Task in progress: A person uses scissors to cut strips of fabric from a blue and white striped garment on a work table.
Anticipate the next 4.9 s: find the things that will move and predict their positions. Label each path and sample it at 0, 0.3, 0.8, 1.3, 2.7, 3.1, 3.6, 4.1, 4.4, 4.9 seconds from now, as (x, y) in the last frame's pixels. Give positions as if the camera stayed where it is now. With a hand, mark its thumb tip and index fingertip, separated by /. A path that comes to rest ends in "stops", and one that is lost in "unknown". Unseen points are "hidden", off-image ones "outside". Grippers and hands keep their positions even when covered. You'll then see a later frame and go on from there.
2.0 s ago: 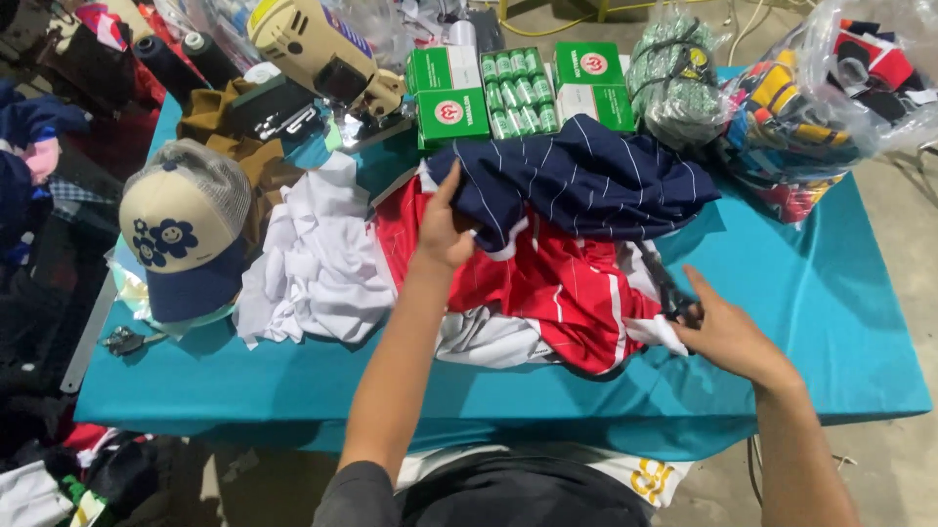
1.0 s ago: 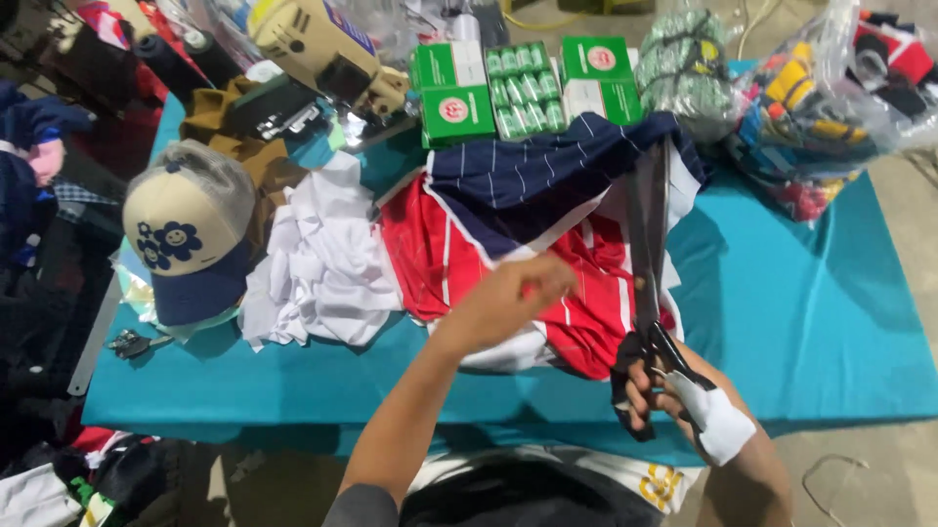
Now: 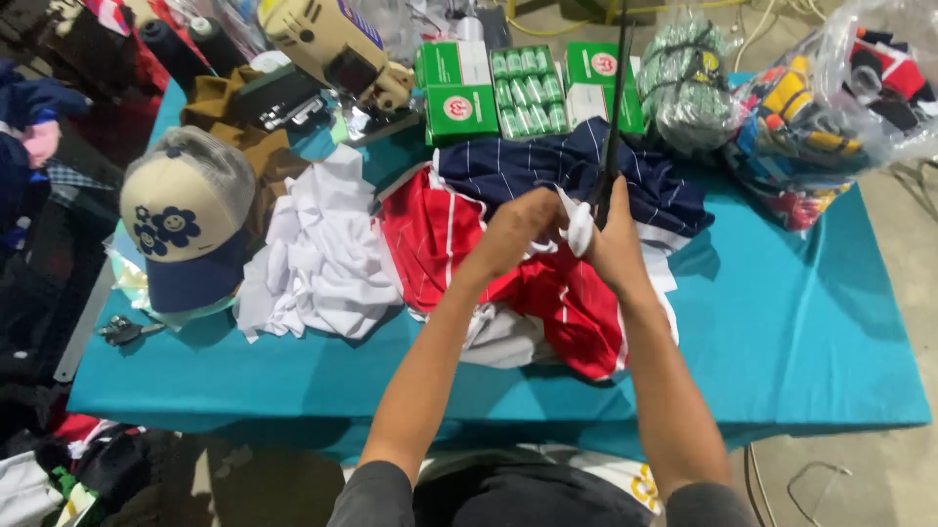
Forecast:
large black tailor's scissors: (607, 168) (595, 160) (614, 176) (615, 175) (602, 168) (593, 171) (574, 172) stops
left hand: (556, 204)/(568, 216) (553, 213)/(554, 197) (543, 216)/(538, 220) (552, 234)/(554, 226) (546, 227)/(538, 223) (536, 218)/(526, 229) (536, 225)/(552, 217) (535, 227)/(529, 229) (533, 235)/(535, 229) (538, 218)/(543, 226)
right hand: (571, 205)/(613, 162) (562, 216)/(612, 179) (579, 219)/(623, 189) (580, 223)/(622, 192) (559, 227)/(610, 191) (552, 230)/(602, 185) (566, 233)/(606, 187) stops

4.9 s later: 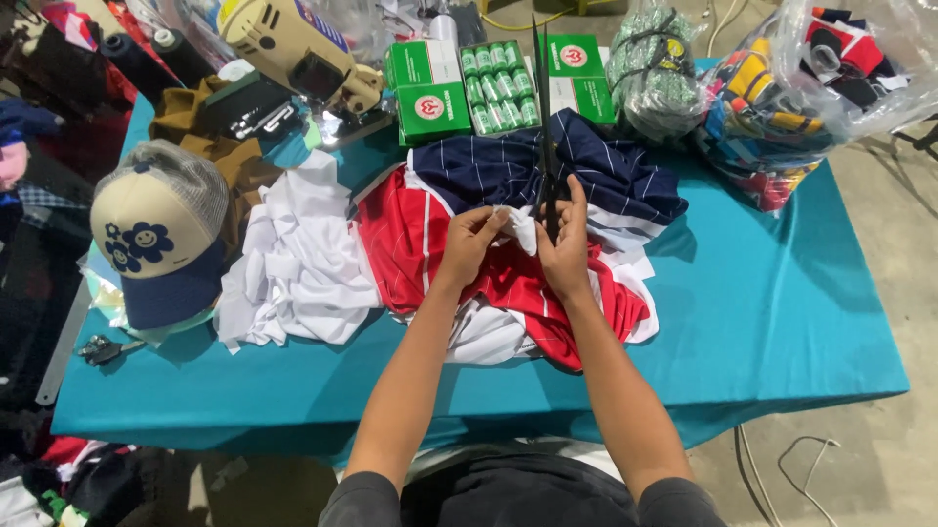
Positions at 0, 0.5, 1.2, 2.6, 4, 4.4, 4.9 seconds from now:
large black tailor's scissors: (548, 164) (547, 159) (550, 162) (552, 164) (570, 161) (590, 164) (599, 166)
left hand: (511, 210)/(516, 217) (502, 228)/(503, 246) (525, 239)/(522, 231) (512, 235)/(522, 222) (508, 238)/(513, 244) (535, 252)/(536, 256) (474, 234)/(455, 238)
right hand: (536, 223)/(578, 175) (540, 223)/(572, 174) (528, 221)/(567, 178) (527, 230)/(573, 179) (533, 231)/(581, 179) (532, 216)/(588, 181) (553, 208)/(590, 184)

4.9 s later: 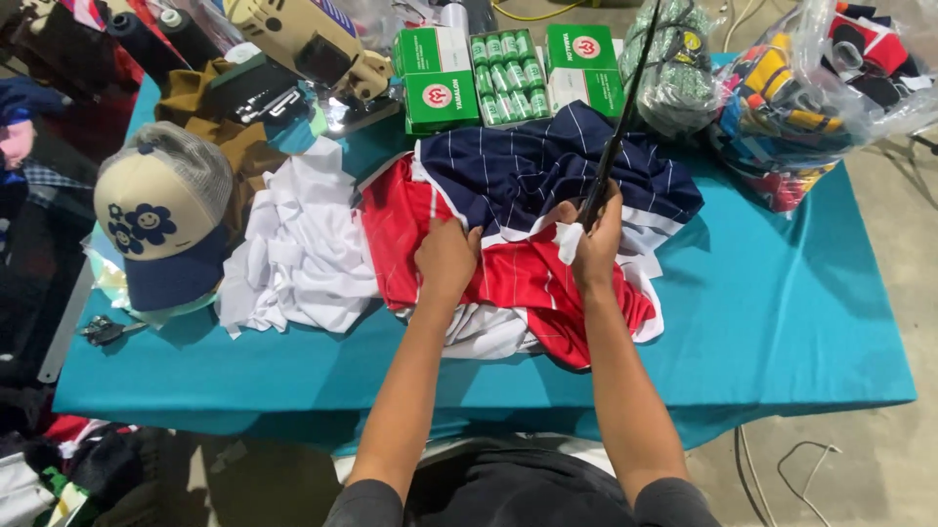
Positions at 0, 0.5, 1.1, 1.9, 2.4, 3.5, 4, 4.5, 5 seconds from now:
large black tailor's scissors: (608, 161) (604, 205) (577, 281) (538, 285) (521, 210) (507, 229) (524, 236) stops
navy pinstriped fabric: (554, 170) (553, 169) (554, 171) (569, 157) (574, 144) (556, 152) (560, 145) stops
left hand: (479, 228)/(459, 232) (457, 189)/(482, 224) (486, 225)/(488, 220) (500, 165)/(499, 160) (495, 128)/(482, 129) (453, 136)/(455, 131) (492, 149)/(486, 129) (494, 157)/(487, 121) (494, 163)/(489, 129)
right hand: (560, 203)/(599, 179) (620, 240)/(577, 245) (596, 343)/(563, 305) (553, 351)/(528, 325) (514, 274)/(517, 234) (508, 290)/(507, 242) (520, 293)/(519, 266) (522, 295)/(527, 255) (521, 295)/(527, 252)

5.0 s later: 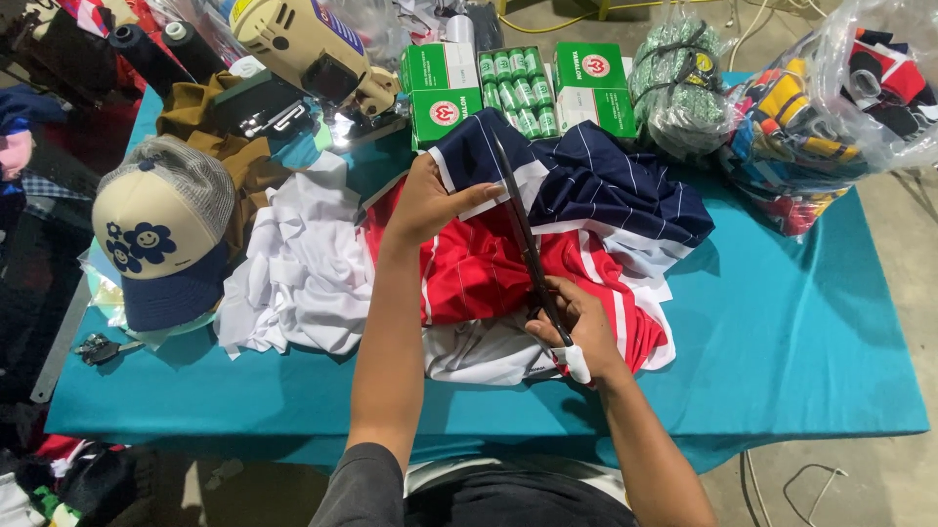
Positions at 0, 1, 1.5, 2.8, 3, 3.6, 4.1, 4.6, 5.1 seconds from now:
large black tailor's scissors: (532, 261) (533, 260) (534, 261) (550, 327) (553, 329) (542, 288) (523, 237) (523, 243) (522, 245)
left hand: (501, 190)/(497, 155) (505, 193)/(501, 154) (505, 196)/(498, 151) (482, 156)/(481, 144) (498, 188)/(490, 166) (519, 233)/(515, 157) (498, 224)/(482, 142) (502, 227)/(476, 131) (496, 229)/(479, 140)
right hand: (526, 322)/(532, 277) (524, 322)/(530, 282) (525, 323)/(528, 291) (579, 399)/(544, 372) (577, 401)/(544, 371) (543, 372)/(535, 344) (542, 318)/(533, 263) (522, 317)/(518, 267) (518, 316)/(518, 274)

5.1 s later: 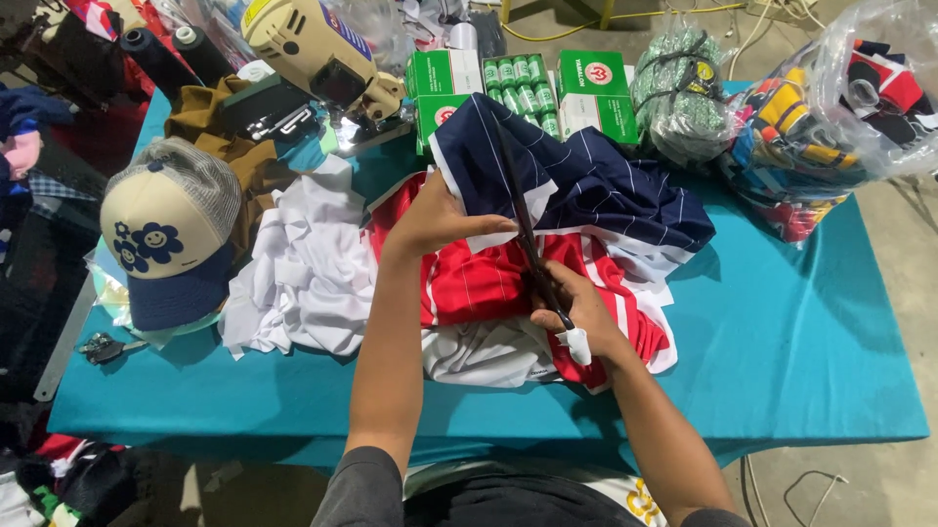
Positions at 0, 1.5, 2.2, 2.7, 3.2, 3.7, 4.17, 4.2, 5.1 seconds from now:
large black tailor's scissors: (528, 246) (527, 248) (534, 247) (542, 236) (561, 203) (555, 203) (567, 197) (566, 196) (560, 217)
left hand: (503, 230)/(487, 142) (508, 229)/(487, 134) (445, 149)/(440, 146) (490, 194)/(476, 215) (571, 283)/(541, 253) (553, 265)/(545, 240) (558, 271)/(547, 252) (559, 272)/(550, 253) (427, 135)/(434, 123)
right hand: (524, 316)/(523, 275) (515, 309)/(520, 279) (539, 302)/(531, 284) (535, 281)/(533, 273) (538, 260)/(542, 235) (565, 282)/(538, 233) (548, 291)/(540, 233) (548, 290)/(541, 234) (547, 279)/(549, 240)

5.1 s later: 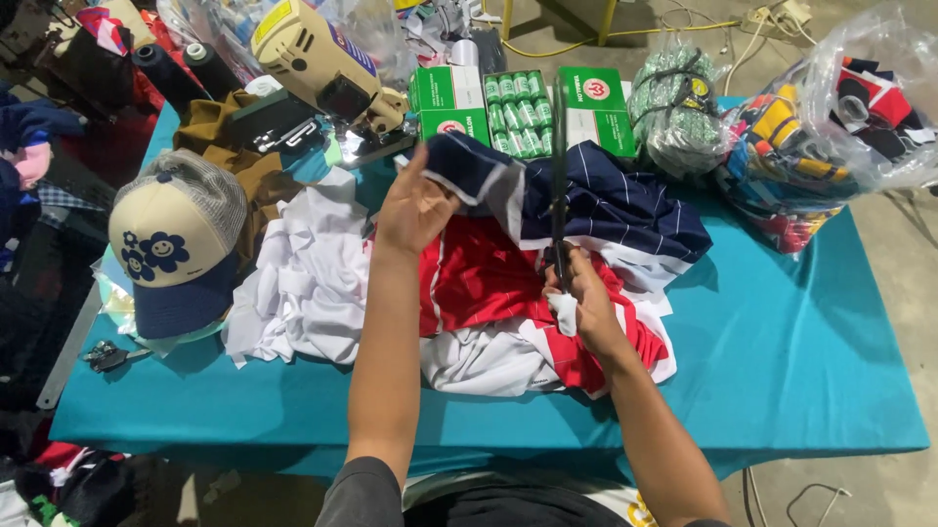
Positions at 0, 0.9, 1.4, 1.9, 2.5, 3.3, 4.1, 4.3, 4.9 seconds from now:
large black tailor's scissors: (558, 227) (512, 253) (515, 254) (541, 250) (536, 256) (532, 253) stops
navy pinstriped fabric: (579, 198) (555, 198) (552, 196) (576, 195) (579, 199) (579, 199) (575, 197) stops
left hand: (429, 148)/(436, 137) (431, 156)/(432, 146) (447, 170)/(438, 140) (522, 224)/(510, 171) (485, 165)/(491, 202) (468, 163)/(488, 188) (463, 166)/(482, 188) stops
right hand: (546, 288)/(548, 250) (557, 323)/(530, 276) (561, 323)/(530, 283) (571, 316)/(534, 271) (557, 324)/(537, 274) (549, 324)/(537, 273) (547, 328)/(534, 275) (543, 325)/(534, 274) (539, 323)/(537, 274)

